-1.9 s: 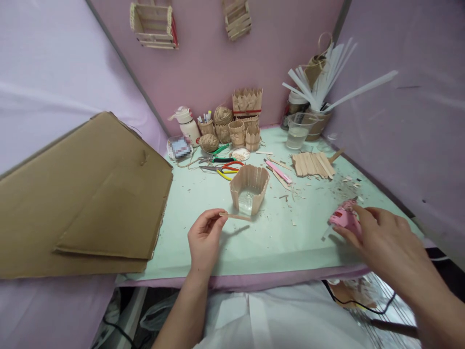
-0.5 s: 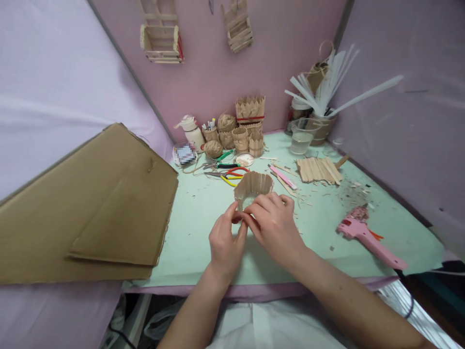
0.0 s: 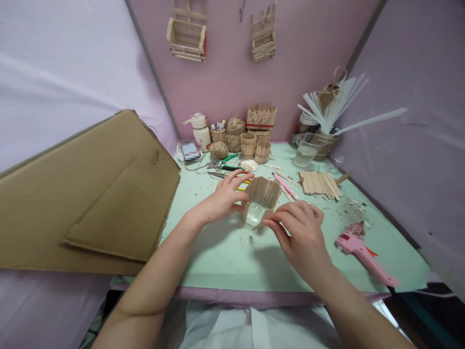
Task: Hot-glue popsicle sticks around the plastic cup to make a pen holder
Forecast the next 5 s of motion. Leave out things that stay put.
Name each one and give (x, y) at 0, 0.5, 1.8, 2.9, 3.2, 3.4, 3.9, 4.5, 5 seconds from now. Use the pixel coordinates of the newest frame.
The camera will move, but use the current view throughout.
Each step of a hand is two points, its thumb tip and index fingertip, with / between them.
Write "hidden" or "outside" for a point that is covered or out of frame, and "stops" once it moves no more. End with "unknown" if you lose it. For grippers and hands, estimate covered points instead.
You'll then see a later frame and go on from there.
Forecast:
wooden popsicle stick: (260, 224) (257, 225) (250, 217) (252, 215) stops
left hand: (242, 207)/(250, 206) (249, 208)/(250, 211) (249, 210)/(250, 212) (252, 225)/(256, 190) (252, 225)/(257, 192) (252, 225)/(257, 192) (252, 225)/(258, 192) (252, 225)/(257, 194) (253, 227)/(258, 187)
right hand: (267, 216)/(267, 222) (262, 214)/(264, 220) (255, 206)/(259, 210) (257, 210)/(257, 209) (259, 211)/(257, 206) (259, 210)/(257, 212) (259, 210)/(259, 217) stops

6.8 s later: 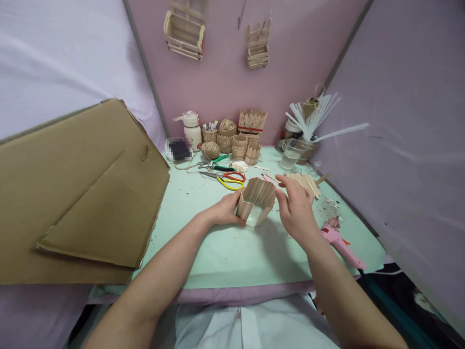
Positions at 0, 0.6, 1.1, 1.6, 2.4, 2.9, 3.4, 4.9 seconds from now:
pink hot glue gun: (339, 244) (339, 244) (339, 244) (339, 244) (339, 244) (339, 244) (339, 244) (331, 232)
wooden popsicle stick: hidden hidden hidden hidden (323, 189) (299, 219) (253, 236) (243, 217)
right hand: (276, 189)/(271, 179) (277, 196)/(267, 195) (299, 194)/(293, 191) (321, 190)/(320, 190) (321, 192)/(321, 194) (324, 223)/(320, 226) (274, 252)/(268, 241) (330, 239)/(340, 242)

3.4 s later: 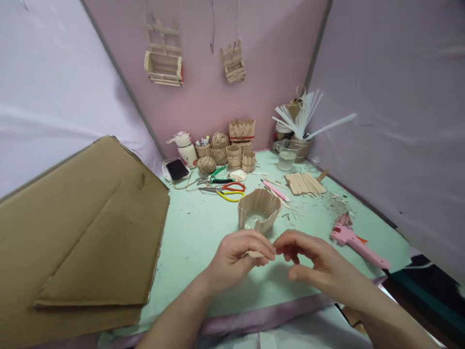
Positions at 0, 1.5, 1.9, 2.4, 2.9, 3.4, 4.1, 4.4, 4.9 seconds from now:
pink hot glue gun: (354, 241) (345, 231) (349, 231) (273, 255) (264, 261) (263, 261) (263, 260) (264, 257) (268, 254)
wooden popsicle stick: (256, 254) (244, 234) (233, 236) (226, 254) stops
left hand: (270, 255)/(275, 264) (229, 228)/(228, 225) (221, 237)/(219, 234) (217, 259)/(219, 256) stops
right hand: (281, 269)/(274, 256) (344, 240)/(356, 241) (343, 239)/(321, 229) (277, 261)/(265, 273) (264, 264)/(247, 274) (263, 265)/(248, 271) (262, 264)/(254, 280) (264, 262)/(259, 283) (268, 258)/(262, 276)

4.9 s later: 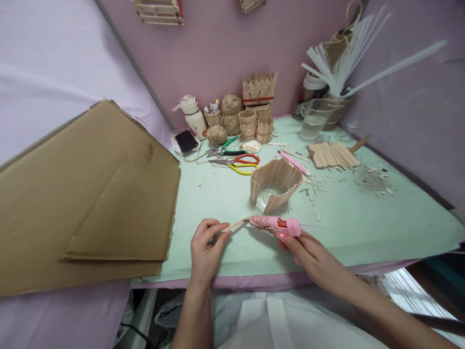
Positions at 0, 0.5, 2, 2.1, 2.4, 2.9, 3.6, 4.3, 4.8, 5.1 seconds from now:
pink hot glue gun: (281, 228) (284, 225) hidden (370, 212) (380, 223) stops
plastic cup covered with popsicle sticks: (275, 186) (275, 186) (275, 186) (275, 186) (275, 186) (275, 186) (284, 187) stops
wooden popsicle stick: (238, 225) (239, 225) (255, 206) (257, 205) (261, 212) (264, 214) (275, 211) (273, 209) stops
left hand: (228, 229)/(230, 225) (228, 230)/(230, 225) (248, 203)/(250, 204) (250, 202)/(252, 203) (253, 207)/(258, 208) (248, 188)/(262, 174) (272, 209)/(281, 184) (270, 219)/(269, 168) (272, 216)/(273, 173) (271, 216)/(273, 174)

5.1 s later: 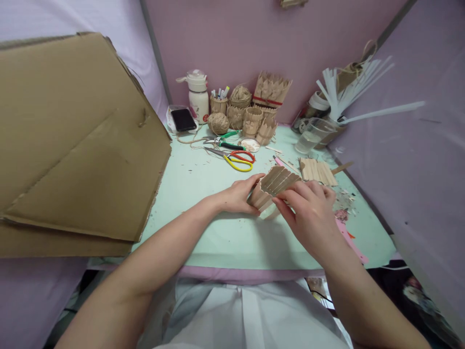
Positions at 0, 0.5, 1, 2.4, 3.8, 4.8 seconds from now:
right hand: (277, 196)/(278, 202) (276, 196)/(278, 203) (276, 196)/(279, 204) (273, 205)/(275, 199) (272, 208)/(277, 195) (279, 200)/(277, 205)

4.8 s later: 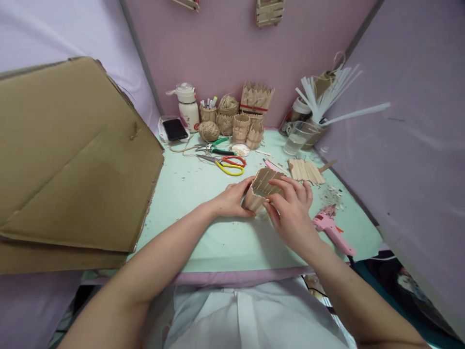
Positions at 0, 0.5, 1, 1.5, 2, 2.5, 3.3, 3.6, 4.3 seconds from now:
pink hot glue gun: (331, 230) (331, 230) (331, 230) (331, 230) (331, 230) (331, 230) (331, 230) (328, 222) (336, 221)
wooden popsicle stick: hidden hidden hidden hidden (319, 179) (325, 182) (284, 251) (236, 220) (230, 218)
left hand: (254, 215)/(261, 177) (253, 218)/(260, 175) (254, 219)/(263, 178) (242, 209)/(251, 189) (241, 204)/(248, 186) (241, 200)/(247, 174) (277, 256)/(288, 251) (231, 221)/(230, 215) (220, 218)/(220, 215)
right hand: (268, 201)/(267, 206) (295, 196)/(298, 178) (266, 212)/(299, 175) (281, 212)/(292, 174) (317, 181)/(321, 183) (335, 182)/(335, 189) (291, 255)/(302, 263) (331, 231)/(341, 235) (335, 227)/(314, 228)

